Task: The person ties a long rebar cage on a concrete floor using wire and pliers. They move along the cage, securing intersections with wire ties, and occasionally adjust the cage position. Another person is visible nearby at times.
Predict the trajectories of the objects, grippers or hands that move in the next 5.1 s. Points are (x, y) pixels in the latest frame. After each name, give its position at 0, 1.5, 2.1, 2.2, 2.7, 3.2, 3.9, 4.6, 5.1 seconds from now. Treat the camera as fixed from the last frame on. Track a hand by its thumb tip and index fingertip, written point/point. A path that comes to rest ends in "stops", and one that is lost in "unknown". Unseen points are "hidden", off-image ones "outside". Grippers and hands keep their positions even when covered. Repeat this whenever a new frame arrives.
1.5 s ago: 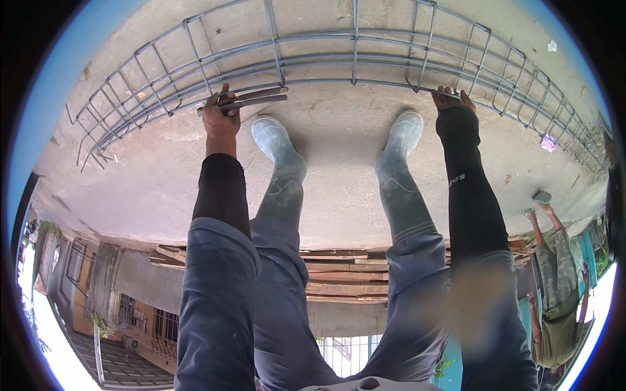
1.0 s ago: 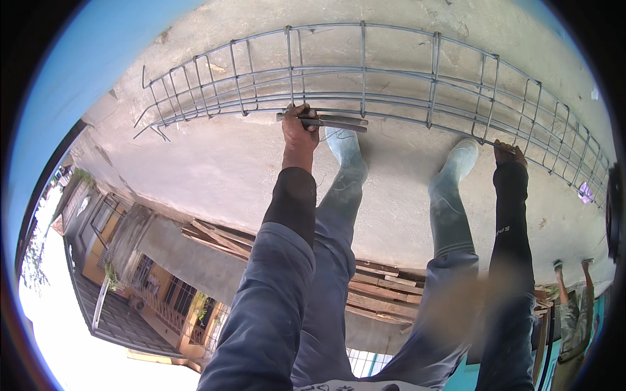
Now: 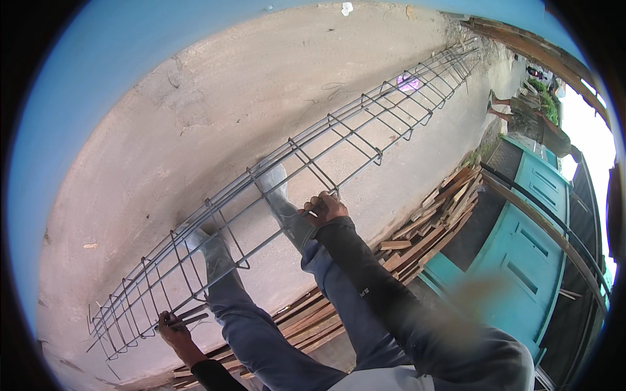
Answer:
long steel rebar cage: (303, 164) (238, 98) (245, 95) (245, 95) (278, 79) (281, 100) (211, 147) (179, 166) (190, 148)
metal pliers: (182, 319) (167, 262) (193, 249) (193, 246) (180, 214) (180, 221) (168, 223) (146, 209) (148, 196)
left hand: (161, 317)/(166, 316) (147, 246)/(143, 243) (187, 234)/(186, 225) (198, 236)/(197, 229) (157, 205)/(163, 202) (161, 210)/(157, 209) (141, 220)/(142, 219) (123, 184)/(125, 191) (121, 180)/(125, 183)
right hand: (321, 194)/(319, 199) (226, 143)/(225, 139) (313, 136)/(316, 128) (321, 122)/(322, 113) (318, 98)/(311, 83) (321, 119)/(311, 106) (287, 160)/(282, 154) (262, 212)/(257, 208) (266, 211)/(263, 206)

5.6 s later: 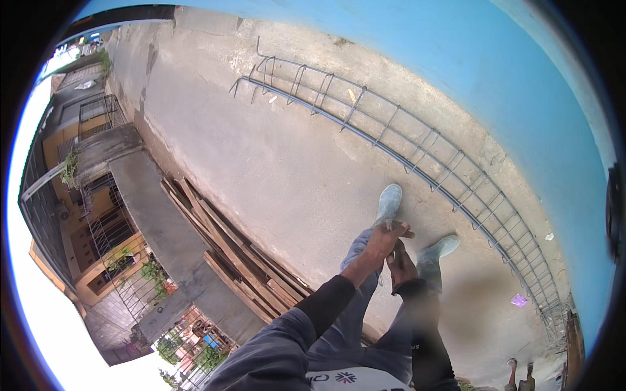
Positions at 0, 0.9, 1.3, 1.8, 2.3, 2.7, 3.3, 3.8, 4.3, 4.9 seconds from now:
metal pliers: (393, 239) (483, 309) (421, 338) (401, 329) (413, 317) (418, 312) (423, 320) (380, 287) (317, 274) (320, 254)
left hand: (406, 223)/(407, 227) (303, 304)/(301, 301) (219, 248)/(227, 248) (230, 245)/(237, 246) (231, 247)/(238, 247) (234, 254)/(241, 255) (240, 262)/(246, 261) (205, 244)/(211, 244) (185, 227)/(192, 228) (176, 207)/(183, 209)
right hand: (389, 257)/(396, 242) (460, 337)/(469, 327) (403, 343)/(403, 342) (379, 331)/(382, 331) (389, 324)/(395, 321) (392, 322)/(395, 322) (410, 327)/(409, 326) (367, 298)/(373, 290) (309, 288)/(312, 285) (300, 269)/(306, 266)

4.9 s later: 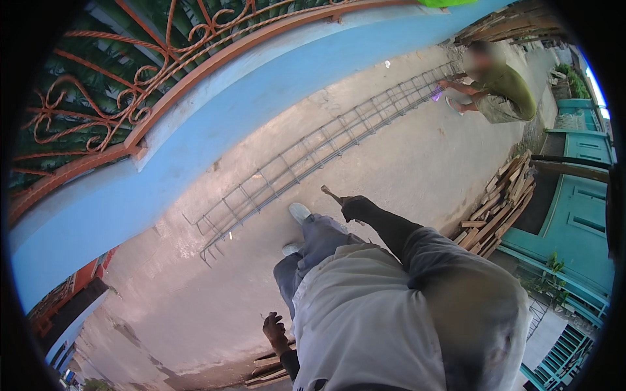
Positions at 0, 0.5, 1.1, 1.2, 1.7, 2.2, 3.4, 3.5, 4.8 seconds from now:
metal pliers: (337, 198) (347, 206) (287, 258) (287, 260) (295, 261) (270, 260) (239, 273) (240, 273) (238, 260)
left hand: (271, 313)/(276, 313) (252, 306)/(257, 307) (227, 336)/(231, 337) (226, 336)/(230, 337) (224, 332)/(227, 332) (220, 333)/(222, 334) (220, 265)/(232, 264) (221, 264)/(232, 263) (208, 260)/(204, 260)
right hand: (346, 216)/(345, 212) (346, 220)/(348, 219) (293, 268)/(297, 265) (291, 272)/(296, 270) (296, 271)/(301, 267) (272, 270)/(276, 267) (233, 284)/(238, 279) (235, 283)/(239, 278) (236, 269)/(237, 266)

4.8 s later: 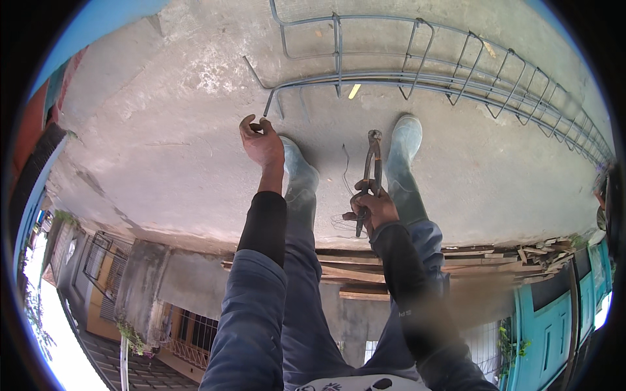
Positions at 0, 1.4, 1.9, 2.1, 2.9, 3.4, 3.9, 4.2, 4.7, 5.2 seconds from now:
long steel rebar cage: (479, 70) (465, 69) (489, 78) (516, 86) (504, 83) (505, 86) (485, 74) (487, 78) (479, 74) (502, 82)
metal pliers: (371, 178) (370, 183) (392, 171) (387, 176) (397, 175) (404, 172) (391, 176) (396, 173) stops
thin tie wire: (347, 191) (343, 189) (345, 183) hidden hidden hidden hidden (343, 176) stops
left hand: (265, 120)/(253, 117) (276, 88)/(274, 78) (292, 82)/(289, 78) (275, 76)/(276, 70) (275, 60)/(271, 55) (298, 82)/(293, 73) (284, 88)/(291, 89) (297, 76)/(299, 77) (300, 73)/(305, 79) (268, 66)/(274, 68)
right hand: (360, 199)/(357, 186) (355, 204)/(353, 191) (352, 203)/(350, 189) (341, 199)/(340, 183) (346, 201)/(344, 186) (353, 201)/(352, 188) (346, 203)/(346, 191) (353, 203)/(351, 190) (351, 205)/(349, 192) (348, 201)/(345, 188)

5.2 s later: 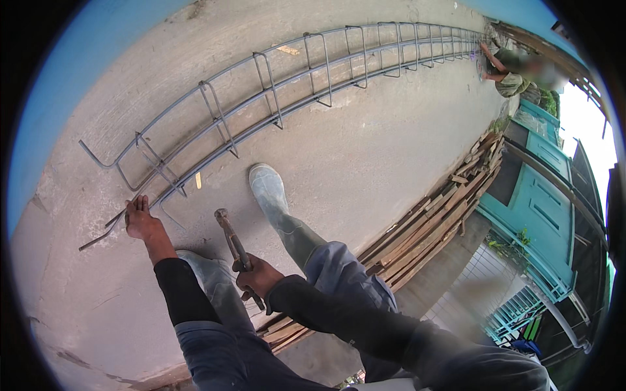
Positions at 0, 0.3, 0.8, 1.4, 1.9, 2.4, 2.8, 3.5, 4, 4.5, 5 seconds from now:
long steel rebar cage: (313, 70) (315, 69) (306, 74) (250, 102) (280, 85) (280, 85) (280, 85) (280, 85) (280, 85) (274, 86) (270, 86)
metal pliers: (238, 251) (235, 251) (236, 249) (238, 254) (235, 248) (246, 226) (287, 167) (288, 151) stops
thin tie wire: (221, 269) (222, 269) (222, 269) (229, 267) (224, 267) (241, 316) (250, 316) (254, 289) (250, 272) (226, 255) (183, 251)
left hand: (126, 204)/(133, 202) (124, 176)/(126, 170) (111, 179)/(118, 171) (143, 225)/(149, 225) (200, 263)/(209, 262) (214, 305)/(218, 298) (229, 295)/(234, 290) (261, 295)/(266, 293) (164, 253)/(163, 243) (96, 168)/(99, 169) (94, 179)/(94, 178)
right hand: (238, 282)/(232, 271) (234, 282)/(231, 271) (234, 286)/(230, 274) (244, 277)/(239, 265) (238, 277)/(232, 261) (246, 241)/(250, 239) (283, 196)/(292, 176) (236, 259)/(230, 259) (234, 252)/(225, 250) (242, 264)/(229, 274) (206, 267)/(187, 276)

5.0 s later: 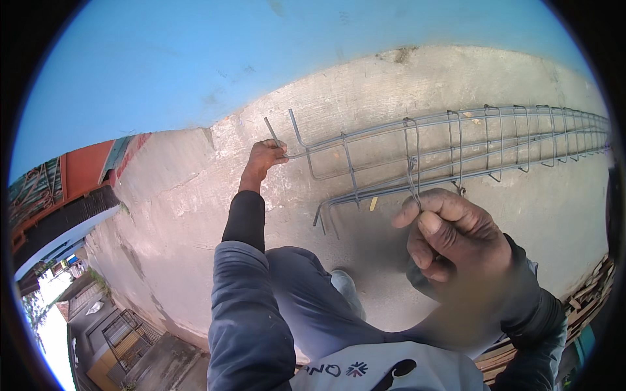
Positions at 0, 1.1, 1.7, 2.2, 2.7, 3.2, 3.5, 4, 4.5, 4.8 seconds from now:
thin tie wire: (416, 194) (363, 133) (355, 131) (352, 138) (355, 145) (349, 140) (352, 138) (376, 161) (363, 155) (360, 146)
left hand: (285, 148)/(285, 147) (332, 142)/(332, 138) (310, 152)/(313, 147) (311, 158)/(312, 151) (345, 148)/(343, 140) (343, 142)/(336, 141) (345, 141)/(339, 140) (348, 139)/(344, 136) (339, 143)/(340, 137) (338, 142)/(340, 136)
right hand: (428, 212)/(400, 219) (359, 139)/(364, 138) (352, 125)/(352, 137) (351, 133)/(357, 147) (348, 137)/(356, 148) (347, 136)/(354, 148) (349, 132)/(356, 146) (372, 156)/(371, 158) (363, 153)/(362, 154) (359, 144)/(357, 146)

